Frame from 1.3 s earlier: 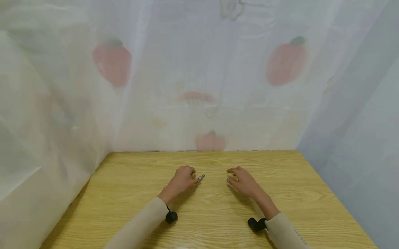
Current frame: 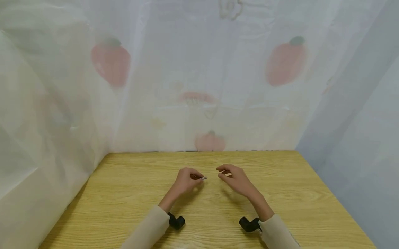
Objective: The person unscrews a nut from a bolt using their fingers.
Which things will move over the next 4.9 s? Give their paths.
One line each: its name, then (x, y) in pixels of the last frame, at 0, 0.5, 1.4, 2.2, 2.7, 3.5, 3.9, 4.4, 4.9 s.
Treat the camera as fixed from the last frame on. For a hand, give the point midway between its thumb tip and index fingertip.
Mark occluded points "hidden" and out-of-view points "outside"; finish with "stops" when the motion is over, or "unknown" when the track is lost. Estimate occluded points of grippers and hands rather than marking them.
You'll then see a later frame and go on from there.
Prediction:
small metal bolt: (203, 178) (206, 181) (208, 186) stops
left hand: (203, 180) (203, 183) (208, 188) stops
right hand: (216, 173) (209, 173) (208, 188) stops

